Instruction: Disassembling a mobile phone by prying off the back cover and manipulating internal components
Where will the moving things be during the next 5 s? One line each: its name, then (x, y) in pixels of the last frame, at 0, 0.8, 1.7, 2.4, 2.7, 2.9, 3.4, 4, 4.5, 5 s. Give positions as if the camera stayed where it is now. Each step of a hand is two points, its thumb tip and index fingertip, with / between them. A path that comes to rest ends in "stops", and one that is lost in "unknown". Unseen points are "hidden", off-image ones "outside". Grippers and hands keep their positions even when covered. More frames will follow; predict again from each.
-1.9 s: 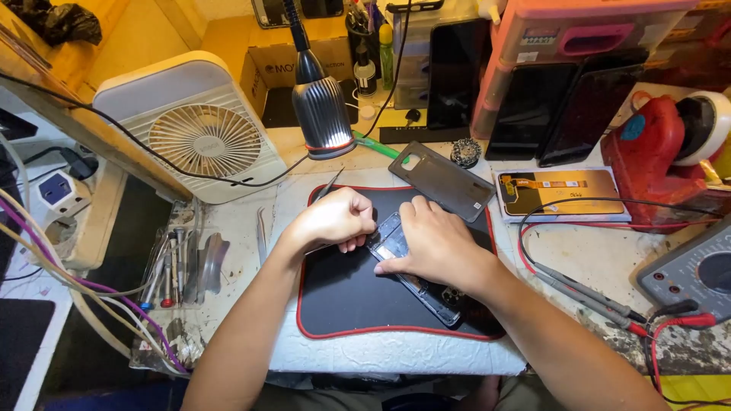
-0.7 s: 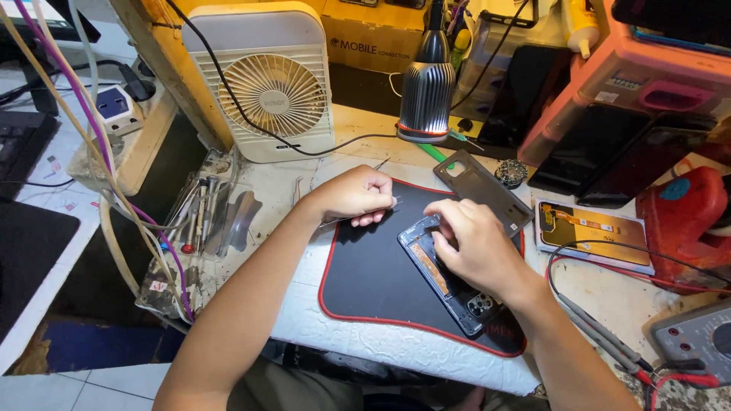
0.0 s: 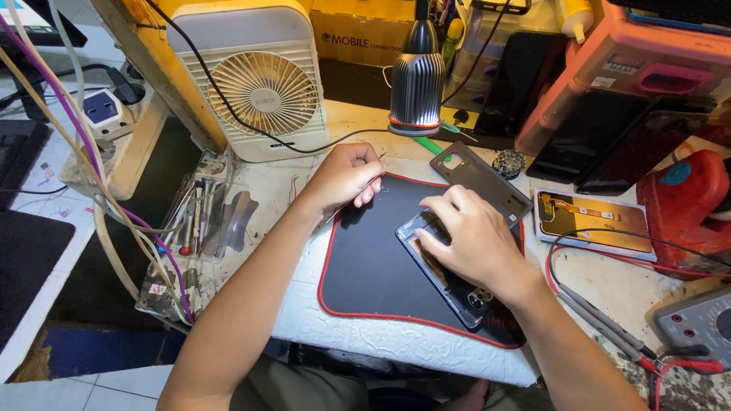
opened phone with exposed internals: (448, 269) (448, 267) (456, 273) (463, 273) (467, 274) (468, 274) (470, 275) (469, 279) (461, 277) (452, 278)
slim metal prying tweezers: (340, 208) (342, 235) (371, 261) (372, 263) (376, 264) (375, 263) (372, 261) (364, 236) (360, 234) (373, 237)
left hand: (383, 169)/(380, 177) (380, 230)/(380, 233) (410, 231)/(406, 239) (411, 230)/(410, 238) (412, 232)/(411, 241) (411, 231)/(411, 239) (410, 229)/(410, 238) (416, 225)/(407, 229) (414, 224)/(401, 227) (423, 224)/(413, 226)
right hand: (423, 234)/(422, 205) (416, 264)/(426, 210) (417, 254)/(455, 221) (417, 253)/(456, 223) (418, 255)/(454, 223) (418, 253)/(456, 223) (421, 253)/(454, 224) (419, 256)/(454, 225) (417, 255)/(451, 223) (413, 255)/(448, 223)

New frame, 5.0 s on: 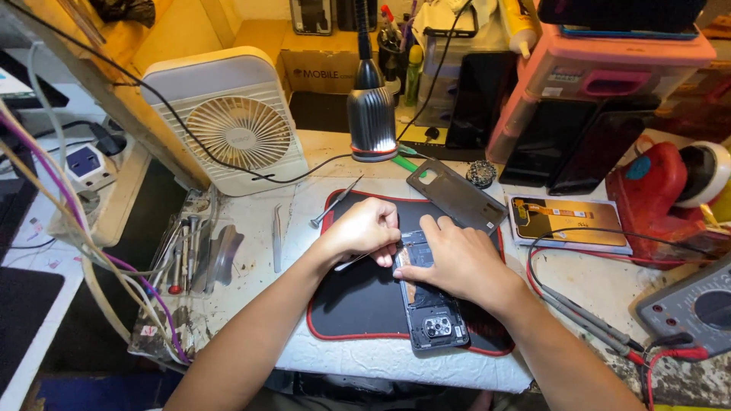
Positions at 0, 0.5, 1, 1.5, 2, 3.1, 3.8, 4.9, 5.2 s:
opened phone with exposed internals: (432, 291) (423, 278) (440, 277) (440, 269) (440, 269) (440, 269) (432, 281) stops
slim metal prying tweezers: (358, 258) (328, 250) (324, 226) (321, 222) (327, 215) (357, 268) (328, 272) (336, 268) (334, 268)
left hand: (405, 240)/(396, 244) (377, 214)/(378, 218) (359, 197)/(361, 197) (353, 187)/(352, 192) (356, 189)/(356, 195) (379, 274)/(376, 282) (370, 271)/(364, 276) (371, 266)/(367, 273) (373, 266)/(368, 273)
right hand: (396, 272)/(428, 237) (393, 283)/(410, 223) (404, 260)/(392, 222) (383, 390)/(353, 366) (366, 348)/(346, 295) (392, 278)/(389, 282) (399, 304)/(410, 244) stops

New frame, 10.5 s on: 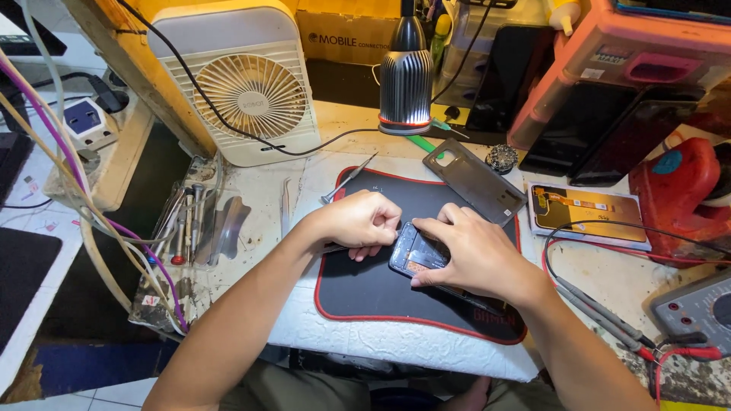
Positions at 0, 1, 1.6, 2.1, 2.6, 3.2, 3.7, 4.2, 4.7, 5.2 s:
opened phone with exposed internals: (443, 266) (442, 266) (441, 265) (441, 266) (442, 267) (443, 283) stops
left hand: (386, 240)/(384, 247) (382, 246)/(377, 253) (382, 241)/(377, 248) (383, 239)/(377, 247) (383, 242)/(379, 248) (390, 246)/(389, 248) (405, 235)/(399, 241) (395, 240)/(391, 244) (393, 242)/(391, 247) (397, 237)/(394, 243)
right hand: (409, 284)/(419, 227) (410, 284)/(418, 226) (408, 284)/(416, 224) (409, 285)/(415, 225) (408, 281)/(420, 224) (401, 279)/(428, 233) (401, 282)/(430, 238) (402, 289)/(424, 235) stops

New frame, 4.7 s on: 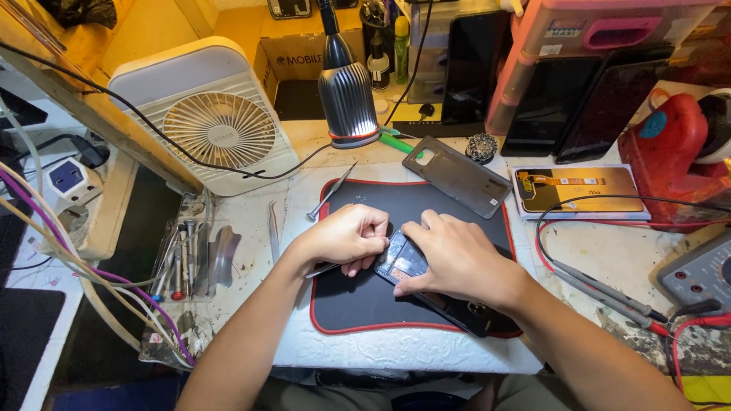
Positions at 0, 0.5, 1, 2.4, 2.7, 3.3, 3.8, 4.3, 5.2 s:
opened phone with exposed internals: (434, 282) (431, 281) (432, 280) (433, 281) (432, 281) (433, 281) (427, 282) (416, 283) (429, 283)
slim metal prying tweezers: (333, 266) (336, 266) (333, 268) (331, 264) (331, 265) (336, 252) (326, 243) stops
left hand: (378, 249)/(376, 255) (382, 244)/(379, 251) (380, 250)/(376, 254) (376, 252)/(376, 259) (379, 250)/(379, 257) (367, 235)/(372, 238) (359, 217)/(366, 219) (355, 206)/(359, 210) (359, 213)/(367, 216)
right hand: (393, 295)/(408, 234) (392, 294)/(408, 233) (392, 296)/(407, 233) (395, 296)/(405, 233) (396, 295)/(403, 232) (397, 295)/(405, 229) (394, 299)/(390, 250) (389, 317)/(375, 258) (397, 307)/(403, 245)

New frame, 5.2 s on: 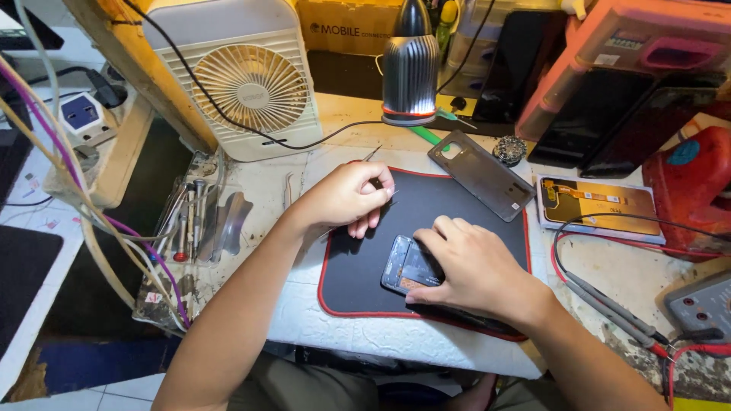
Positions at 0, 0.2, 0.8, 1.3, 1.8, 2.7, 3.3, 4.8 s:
opened phone with exposed internals: (443, 280) (451, 276) (453, 276) (452, 275) (452, 266) stops
slim metal prying tweezers: (342, 224) (348, 243) (359, 261) (366, 247) (353, 241) (351, 237) (343, 239) (359, 230)
left hand: (384, 200)/(391, 204) (390, 233)/(386, 240) (407, 237)/(401, 242) (415, 230)/(405, 236) (405, 232)/(386, 238) (396, 236)/(385, 238) (390, 237)/(381, 239) (400, 237)/(392, 237)
right hand: (408, 300)/(420, 238) (417, 292)/(432, 230) (413, 291)/(434, 233) (411, 290)/(431, 234) (420, 291)/(420, 243) (422, 296)/(412, 245) (425, 292)/(421, 263) (428, 290)/(434, 288)

